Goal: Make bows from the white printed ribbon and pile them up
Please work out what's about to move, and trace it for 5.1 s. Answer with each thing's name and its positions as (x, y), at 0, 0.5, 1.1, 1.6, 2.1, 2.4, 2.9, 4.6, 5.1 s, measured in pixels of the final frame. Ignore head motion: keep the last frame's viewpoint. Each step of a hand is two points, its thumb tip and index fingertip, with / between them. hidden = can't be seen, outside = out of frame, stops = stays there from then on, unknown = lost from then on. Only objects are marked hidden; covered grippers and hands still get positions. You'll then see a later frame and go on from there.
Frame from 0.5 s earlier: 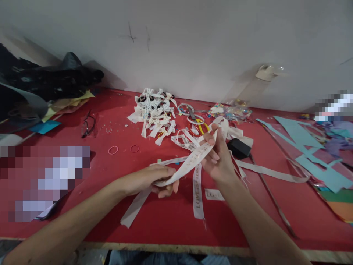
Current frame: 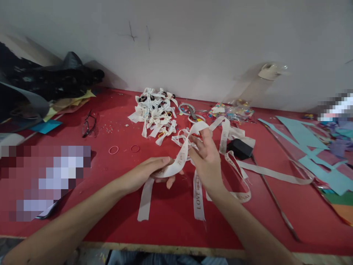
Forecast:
white printed ribbon piece: (172, 169) (161, 168) (167, 173) (165, 187) (165, 185) (145, 163) (146, 161) (168, 176) (162, 178)
left hand: (172, 159)/(175, 177) (168, 158)/(161, 161) (163, 149)/(165, 166) (167, 190)/(194, 199) (175, 204)/(193, 217) (152, 160)/(173, 146) (150, 150)/(171, 144) unknown
right hand: (188, 144)/(200, 126) (170, 168)/(166, 152) (177, 162)/(166, 152) (172, 163)/(161, 152) (173, 164)/(159, 157) (166, 168)/(160, 160) (164, 174)/(159, 155) (187, 179)/(168, 164) (174, 157)/(166, 159)

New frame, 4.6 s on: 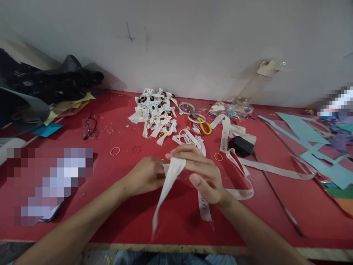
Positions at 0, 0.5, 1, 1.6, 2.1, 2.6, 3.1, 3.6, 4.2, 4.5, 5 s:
white printed ribbon piece: (171, 175) (164, 178) (156, 173) (159, 173) (158, 176) stops
small white ribbon bow: hidden hidden (172, 126) (172, 126) (172, 126) (172, 126) (174, 138) (173, 125) (171, 134) (170, 132) (168, 126)
right hand: (190, 177)/(171, 163) (175, 157)/(168, 159) (169, 167)/(163, 157) (175, 154)/(171, 144) (169, 167)/(165, 160) (178, 134)/(176, 128) (183, 145)/(178, 143) (176, 131)/(173, 131) (175, 142)/(173, 143) (172, 139)/(169, 134) (173, 133)/(165, 126)

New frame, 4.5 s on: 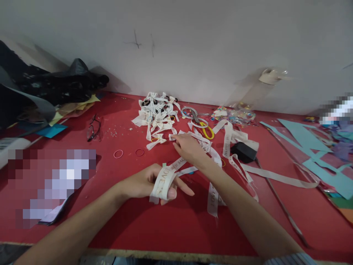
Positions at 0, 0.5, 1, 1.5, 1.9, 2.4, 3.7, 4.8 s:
white printed ribbon piece: (163, 183) (164, 183) (159, 177) (156, 168) (156, 167) (168, 187) (165, 164) (165, 162)
left hand: (176, 195)/(189, 194) (177, 196)/(190, 194) (173, 177)/(191, 179) (168, 155)/(182, 154) (167, 155)/(182, 156) (186, 203)/(200, 198) (171, 158)/(173, 144) (171, 166)/(180, 157)
right hand: (175, 143)/(171, 138) (176, 137)/(168, 129) (174, 177)/(166, 168) (167, 186)/(161, 162) (168, 187)/(162, 171) (177, 166)/(173, 171) (174, 189)/(169, 193) (183, 167)/(184, 172)

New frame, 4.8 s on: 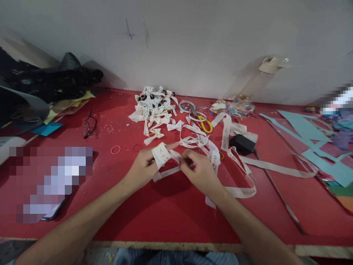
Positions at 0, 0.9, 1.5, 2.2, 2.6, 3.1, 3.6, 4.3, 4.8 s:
white printed ribbon piece: (162, 156) (163, 160) (164, 175) (162, 162) (164, 161) (158, 158) (156, 158) stops
left hand: (167, 159)/(177, 150) (177, 167)/(182, 154) (184, 181)/(185, 182) (175, 162)/(180, 148) (172, 156)/(175, 143) (167, 139)/(166, 156) (167, 139)/(167, 154) (171, 149)/(169, 146) (170, 152)/(172, 146)
right hand: (180, 161)/(182, 165) (171, 168)/(171, 168) (176, 164)/(167, 158) (170, 169)/(171, 172) (166, 171)/(169, 175) (165, 166)/(162, 167) (156, 178)/(152, 176) (150, 201)/(143, 165) (159, 195)/(148, 166)

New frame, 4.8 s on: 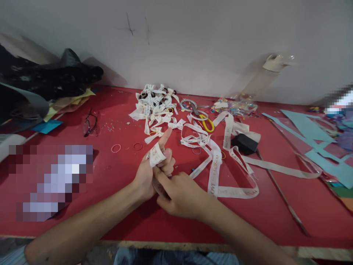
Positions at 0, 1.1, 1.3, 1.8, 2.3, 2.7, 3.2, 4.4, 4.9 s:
white printed ribbon piece: (156, 156) (144, 152) (140, 148) (137, 145) (137, 144) (136, 144) (137, 144) (143, 147) (141, 144)
left hand: (172, 152)/(174, 145) (155, 140)/(156, 126) (150, 137)/(151, 124) (146, 131)/(145, 116) (146, 133)/(142, 115) (145, 134)/(142, 115) (146, 134)/(143, 115) (154, 137)/(153, 121) (152, 136)/(151, 119)
right hand: (161, 195)/(149, 165) (171, 179)/(156, 178) (179, 172)/(164, 166) (176, 174)/(162, 167) (194, 162)/(185, 156) (197, 157)/(193, 149) (200, 156)/(194, 142) (173, 179)/(176, 187) (193, 219)/(197, 222)

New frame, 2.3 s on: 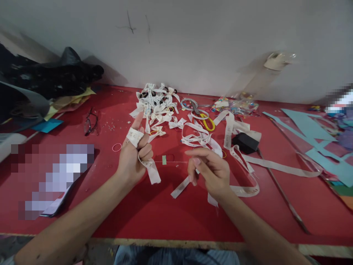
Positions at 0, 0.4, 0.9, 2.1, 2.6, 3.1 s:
white printed ribbon piece: (137, 143) (137, 143) (137, 142) (144, 146) (141, 143) (142, 142)
left hand: (146, 132)/(143, 114) (146, 133)/(142, 114) (147, 132)/(144, 114) (155, 136)/(154, 120) (152, 135)/(151, 118) (152, 136)/(150, 118)
right hand: (195, 160)/(186, 155) (198, 156)/(194, 147) (201, 154)/(195, 140) (175, 177)/(177, 186) (194, 217)/(198, 219) (198, 244)/(204, 242)

